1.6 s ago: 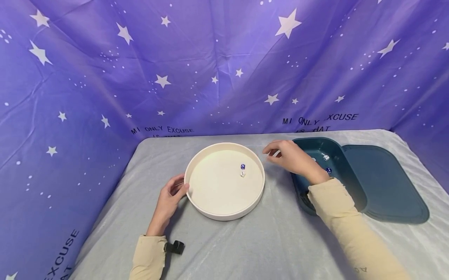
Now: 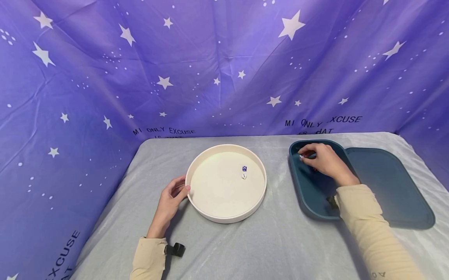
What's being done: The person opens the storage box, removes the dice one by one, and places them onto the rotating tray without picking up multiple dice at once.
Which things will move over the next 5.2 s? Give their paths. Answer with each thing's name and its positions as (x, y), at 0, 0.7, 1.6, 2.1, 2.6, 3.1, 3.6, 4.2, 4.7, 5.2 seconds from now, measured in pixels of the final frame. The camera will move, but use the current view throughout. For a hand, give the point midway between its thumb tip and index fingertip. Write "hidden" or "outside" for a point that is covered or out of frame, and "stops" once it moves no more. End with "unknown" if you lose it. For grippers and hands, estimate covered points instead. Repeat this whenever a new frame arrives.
white die: hidden hidden (311, 164) (311, 164) (309, 162) (304, 156) (295, 154) (278, 155) (267, 160) (257, 166)
right hand: (304, 157) (310, 158) (315, 163) (316, 164) (314, 160) (307, 155) (298, 153) (282, 154) (270, 159) (260, 166)

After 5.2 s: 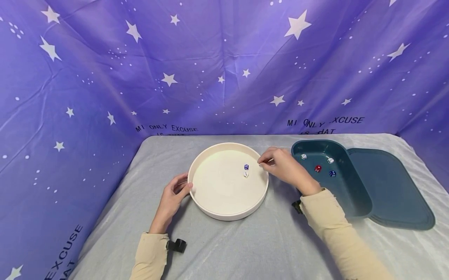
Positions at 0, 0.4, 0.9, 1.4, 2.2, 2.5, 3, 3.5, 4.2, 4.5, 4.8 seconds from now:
white die: (260, 164) (254, 170) (247, 177) stops
right hand: (263, 165) (257, 171) (251, 178) (249, 178) (256, 170) (264, 166) (275, 161) (287, 159) (301, 159) (307, 159) (311, 162)

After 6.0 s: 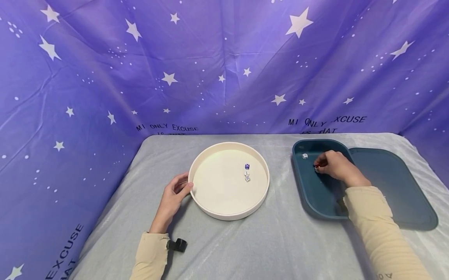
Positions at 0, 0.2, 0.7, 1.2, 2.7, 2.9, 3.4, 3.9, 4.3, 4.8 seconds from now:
red die: (317, 166) (316, 166) (310, 159) (299, 155) (264, 162) (260, 164) (256, 167) (253, 174) stops
right hand: (321, 169) (319, 168) (311, 161) (300, 156) (264, 166) (261, 168) (256, 171) (254, 171) (257, 167) (265, 160)

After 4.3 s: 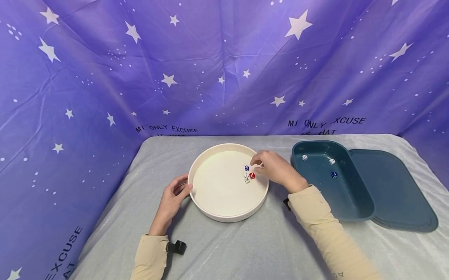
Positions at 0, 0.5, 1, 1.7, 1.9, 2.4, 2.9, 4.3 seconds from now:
right hand: (256, 168) (265, 161) (275, 158) (290, 157) (294, 157) (302, 156) (306, 156) (309, 164)

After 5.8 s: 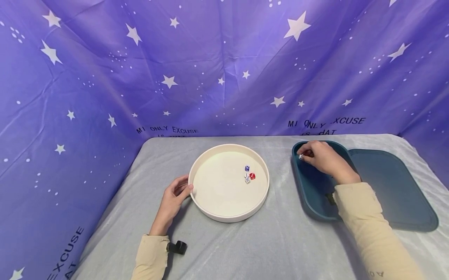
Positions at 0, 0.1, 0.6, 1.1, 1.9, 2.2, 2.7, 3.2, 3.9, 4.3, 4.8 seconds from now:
white die: (301, 156) (300, 155) (288, 155) (275, 157) (254, 167) (247, 172) (240, 177) (239, 181) stops
right hand: (303, 157) (302, 156) (291, 155) (278, 158) (257, 167) (250, 173) (243, 177) (243, 176) (251, 169) (261, 164) (277, 158)

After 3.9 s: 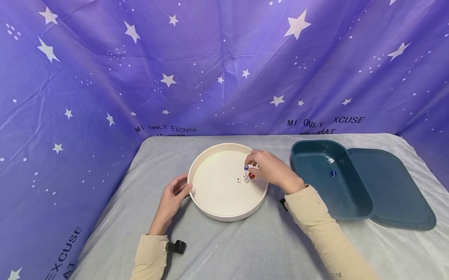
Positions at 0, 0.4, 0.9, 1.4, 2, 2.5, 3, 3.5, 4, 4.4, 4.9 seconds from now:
dark blue die: (333, 173) (333, 173) (333, 173) hidden hidden hidden hidden hidden hidden (325, 173) (319, 171)
right hand: (251, 169) (261, 163) (277, 158) (296, 156) (313, 160) (322, 164) (327, 169) (329, 171) (330, 173) (329, 173) (323, 172)

